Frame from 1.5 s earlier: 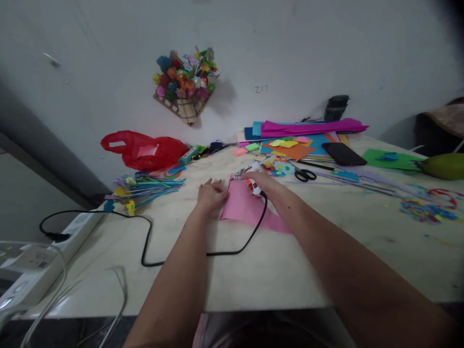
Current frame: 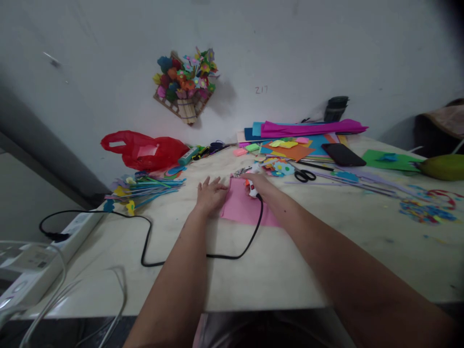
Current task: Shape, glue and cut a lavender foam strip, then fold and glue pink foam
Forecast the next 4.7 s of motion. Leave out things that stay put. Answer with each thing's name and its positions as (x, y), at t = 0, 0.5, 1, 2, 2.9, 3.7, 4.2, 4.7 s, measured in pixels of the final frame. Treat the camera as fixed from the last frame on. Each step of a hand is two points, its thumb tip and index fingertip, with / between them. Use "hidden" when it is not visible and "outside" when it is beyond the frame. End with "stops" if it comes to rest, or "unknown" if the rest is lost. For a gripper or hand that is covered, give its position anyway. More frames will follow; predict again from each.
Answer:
left hand: (225, 190)/(228, 189) (228, 189)/(224, 179) (227, 190)/(224, 178) (237, 189)/(232, 181) (227, 188)/(226, 191) (227, 190)/(226, 185) stops

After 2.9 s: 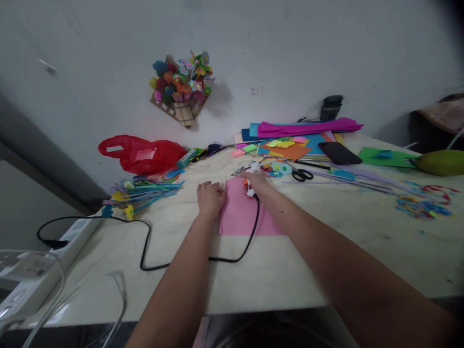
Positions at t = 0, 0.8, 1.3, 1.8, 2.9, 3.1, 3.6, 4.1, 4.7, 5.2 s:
right hand: (239, 174)/(242, 178) (236, 177)/(238, 181) (234, 176)/(235, 181) (233, 176)/(233, 181) (236, 176)/(236, 182) (234, 177)/(235, 182) (235, 178)/(236, 183) (235, 179)/(237, 184) (239, 174)/(240, 178) (239, 174)/(239, 179)

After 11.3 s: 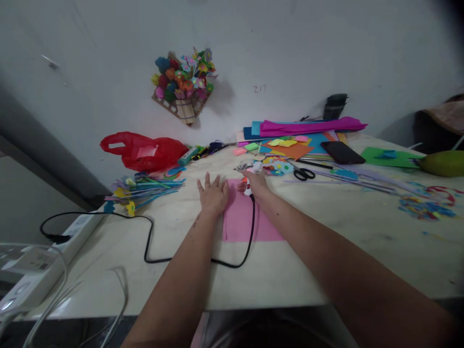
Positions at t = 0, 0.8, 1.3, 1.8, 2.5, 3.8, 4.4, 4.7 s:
left hand: (229, 185)/(227, 180) (225, 187)/(226, 185) (213, 182)/(212, 185) (221, 185)/(223, 175) (224, 187)/(225, 175) (223, 188)/(213, 180) stops

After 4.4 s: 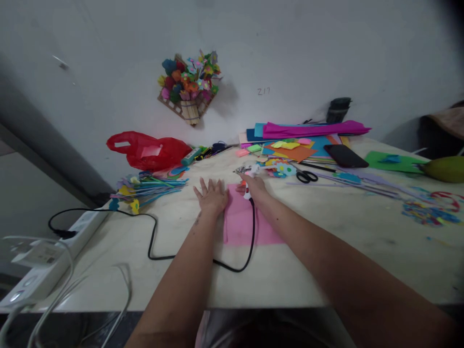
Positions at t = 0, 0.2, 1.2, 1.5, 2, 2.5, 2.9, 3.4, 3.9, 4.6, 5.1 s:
pink foam sheet: (259, 217) (259, 217) (261, 206) (260, 207) (260, 207) (260, 208) (261, 208) (260, 200) stops

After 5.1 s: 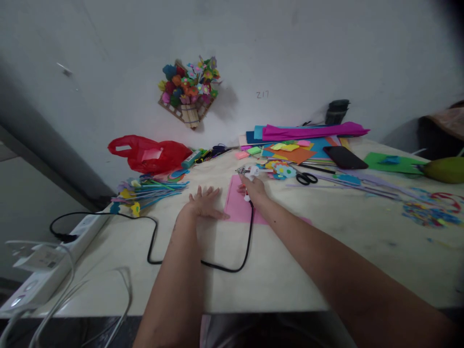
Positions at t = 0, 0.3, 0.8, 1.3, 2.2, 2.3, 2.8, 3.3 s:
left hand: (226, 218)/(219, 189) (227, 219)/(219, 189) (224, 195)/(220, 197) (227, 200)/(223, 200) (223, 199)/(222, 199) (224, 197)/(222, 199) (230, 197)/(221, 189) (228, 197)/(220, 189)

